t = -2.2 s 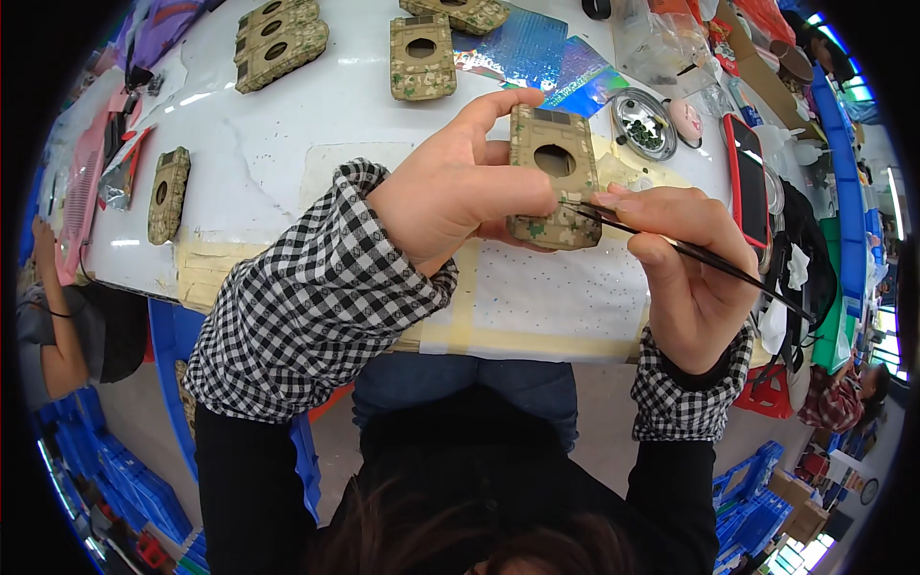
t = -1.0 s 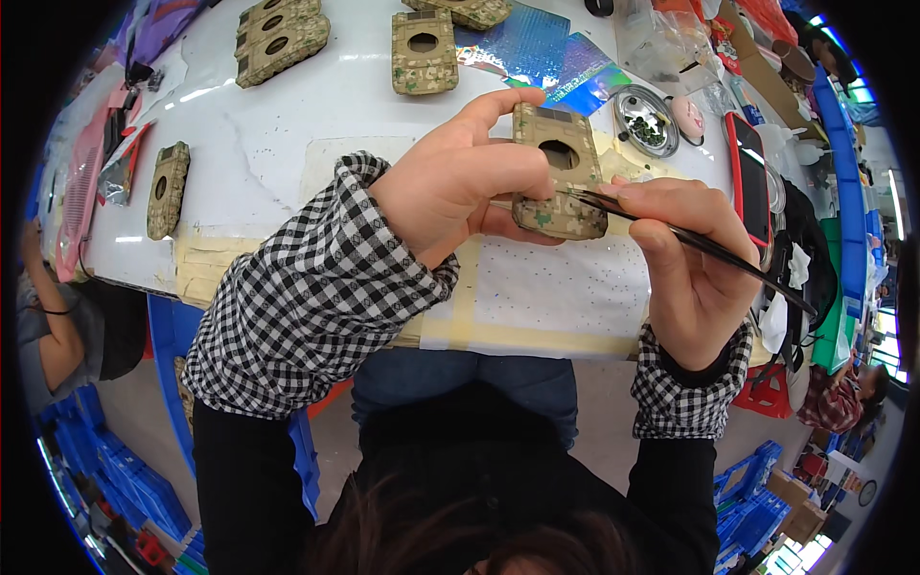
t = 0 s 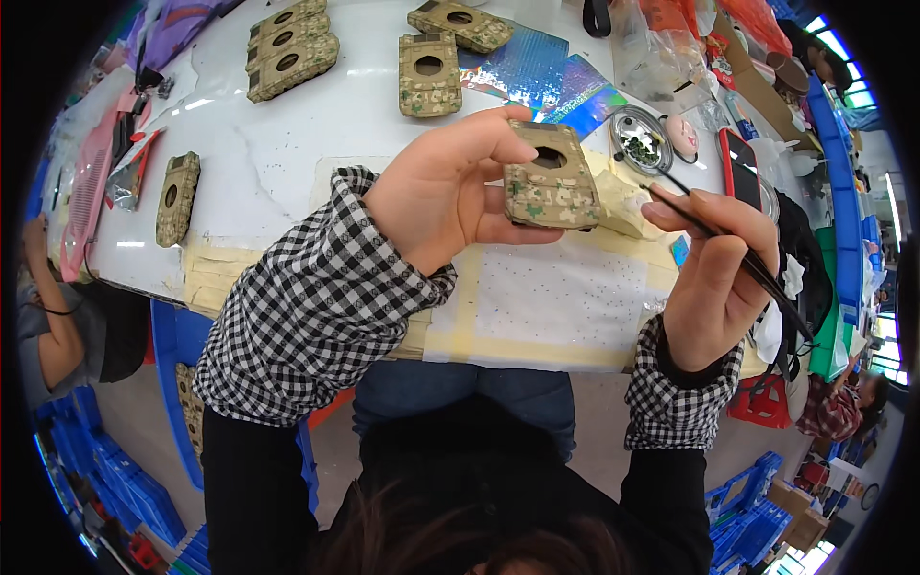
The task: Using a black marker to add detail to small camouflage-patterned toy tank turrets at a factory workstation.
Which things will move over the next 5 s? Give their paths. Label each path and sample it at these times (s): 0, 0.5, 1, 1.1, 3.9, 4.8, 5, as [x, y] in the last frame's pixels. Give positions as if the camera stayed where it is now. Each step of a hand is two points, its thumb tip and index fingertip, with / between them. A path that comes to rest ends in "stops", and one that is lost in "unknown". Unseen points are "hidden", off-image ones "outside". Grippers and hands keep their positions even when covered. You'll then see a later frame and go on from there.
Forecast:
camouflage toy tank hull: [551, 175] [538, 165] [544, 184] [549, 191] [531, 185] stops
black tweezers: [737, 250] [718, 255] [709, 268] [743, 284] hidden [703, 270] [698, 272]
left hand: [519, 140]/[540, 123] [512, 130]/[524, 116] [528, 156]/[533, 124] [537, 166]/[543, 129] [520, 167]/[534, 123] stops
right hand: [698, 234]/[693, 198] [694, 213]/[696, 200] [680, 211]/[696, 204] [692, 224]/[712, 211] unknown

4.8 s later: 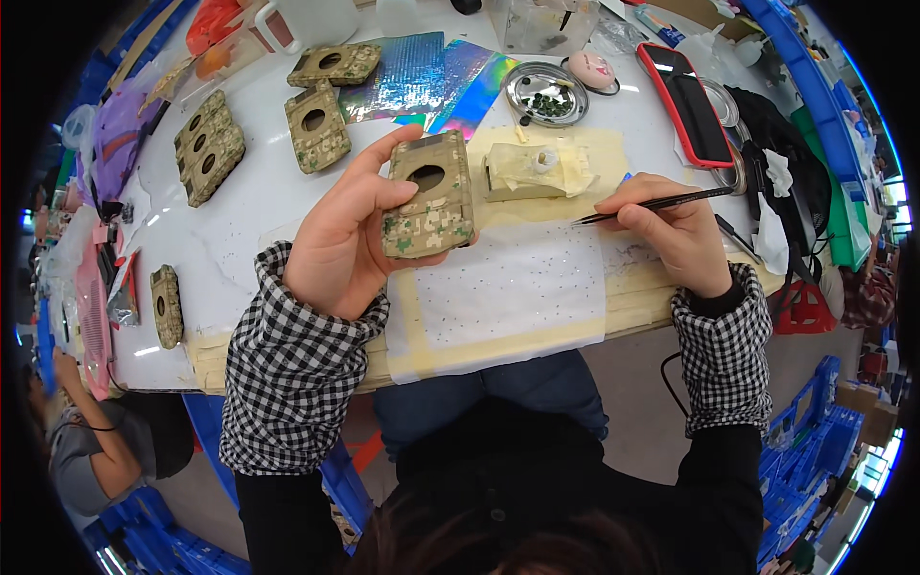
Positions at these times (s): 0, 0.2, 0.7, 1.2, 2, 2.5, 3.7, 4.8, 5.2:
black tweezers: [658, 203] [654, 206] [649, 208] [669, 201] [561, 153] [562, 162] [565, 176] [570, 172] [688, 202]
left hand: [397, 181]/[424, 135] [397, 182]/[427, 138] [397, 184]/[429, 139] [401, 183]/[423, 136] [426, 197]/[429, 138] [426, 196]/[431, 139] [435, 202]/[429, 139] [425, 192]/[430, 135] [424, 193]/[423, 136]
right hand: [620, 212]/[603, 207] [614, 218]/[599, 212] [611, 221]/[597, 216] [634, 205]/[610, 204] [502, 170]/[486, 179] [493, 188]/[485, 182] [493, 206]/[486, 186] [521, 187]/[494, 163] [632, 138]/[623, 122]

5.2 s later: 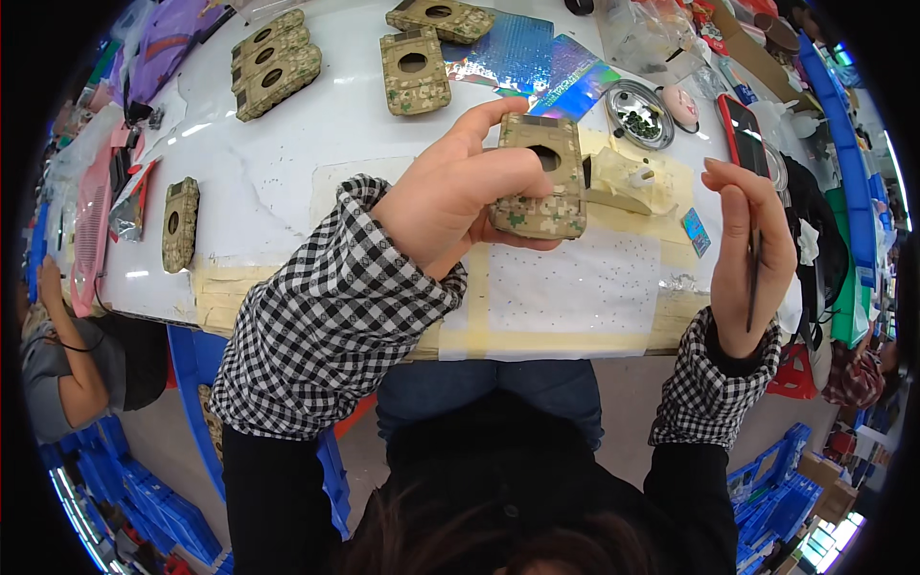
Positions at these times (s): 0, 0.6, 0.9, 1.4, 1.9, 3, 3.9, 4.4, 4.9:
camouflage toy tank hull: [540, 175] [535, 173] [542, 181] [546, 188] [548, 188] [532, 158] stops
black tweezers: [755, 252] [699, 222] [735, 232] [700, 219] hidden [735, 258] [621, 255] stops
left hand: [541, 171]/[528, 115] [519, 135]/[524, 113] [530, 159]/[538, 117] [535, 172]/[547, 123] [535, 174]/[550, 122] [515, 142]/[515, 99] stops
right hand: [725, 184]/[719, 168] [658, 178]/[670, 161] [683, 196]/[685, 175] [653, 183]/[645, 177] unknown

